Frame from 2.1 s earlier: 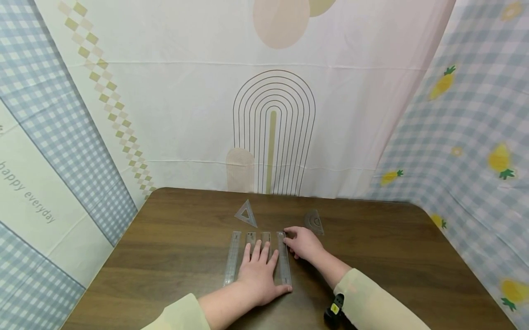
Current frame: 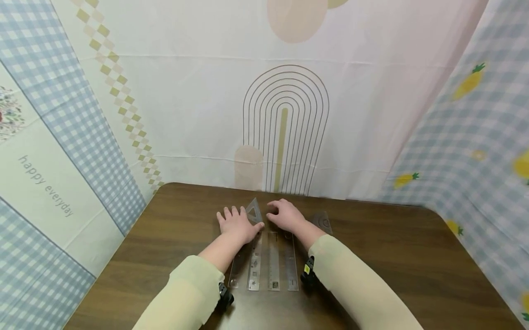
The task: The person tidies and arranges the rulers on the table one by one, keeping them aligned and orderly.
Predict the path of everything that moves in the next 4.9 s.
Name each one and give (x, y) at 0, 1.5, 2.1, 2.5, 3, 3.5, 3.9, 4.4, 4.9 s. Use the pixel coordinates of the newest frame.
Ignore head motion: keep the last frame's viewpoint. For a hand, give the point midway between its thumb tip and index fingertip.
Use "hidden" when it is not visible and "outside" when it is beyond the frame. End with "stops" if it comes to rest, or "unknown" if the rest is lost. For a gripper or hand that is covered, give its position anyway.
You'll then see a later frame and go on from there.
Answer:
clear triangle set square: (254, 213) (254, 211) (254, 210) (255, 209) (255, 208) (255, 207) (256, 207) (260, 205) (268, 206)
right hand: (268, 210) (256, 200) (257, 198) (257, 198) (258, 196) (258, 194) (260, 191) (267, 190) (278, 191)

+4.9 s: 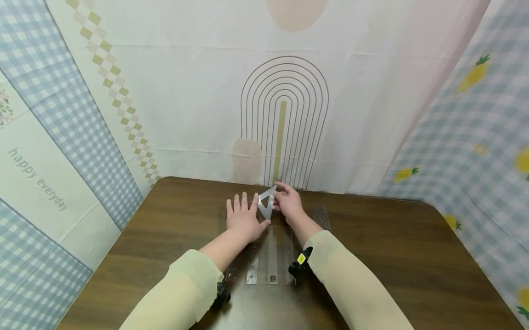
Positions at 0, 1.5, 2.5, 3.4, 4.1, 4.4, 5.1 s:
clear triangle set square: (266, 202) (307, 243) (312, 250) (312, 251) (312, 252) (313, 252) (317, 259)
right hand: (276, 186) (321, 231) (327, 240) (324, 237) (320, 245) (322, 244) (327, 255)

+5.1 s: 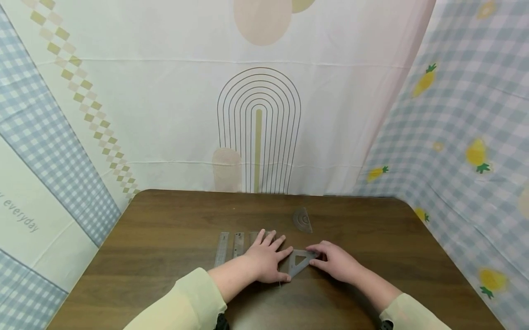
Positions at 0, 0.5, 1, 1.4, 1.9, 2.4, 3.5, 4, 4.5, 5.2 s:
clear triangle set square: (300, 259) (303, 265) (305, 269) (305, 273) stops
right hand: (309, 255) (313, 264) (314, 271) (316, 277) (315, 276) (314, 276) (317, 255) (315, 240) (313, 227) (308, 212)

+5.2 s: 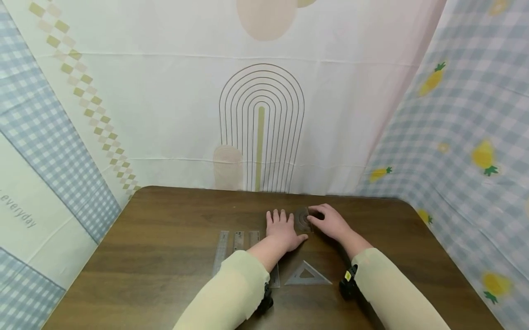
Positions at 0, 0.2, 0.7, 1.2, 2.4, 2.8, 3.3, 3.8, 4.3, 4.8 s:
clear semicircular protractor: (303, 219) (303, 219) (303, 218) (303, 218) (303, 217) (304, 217) (304, 218) (306, 218) (308, 218) (315, 224)
right hand: (310, 212) (309, 210) (309, 208) (307, 210) (309, 209) (308, 208) (304, 208) (307, 206) (311, 207) (321, 211)

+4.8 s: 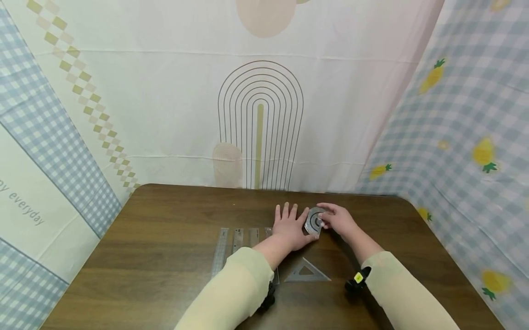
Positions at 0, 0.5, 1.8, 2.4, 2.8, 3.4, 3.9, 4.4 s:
clear semicircular protractor: (314, 221) (325, 232) (341, 257) (340, 258) (340, 258) (347, 265) (349, 268) (349, 269)
right hand: (320, 209) (332, 220) (348, 247) (343, 250) (343, 253) (352, 264) (356, 270) (357, 270)

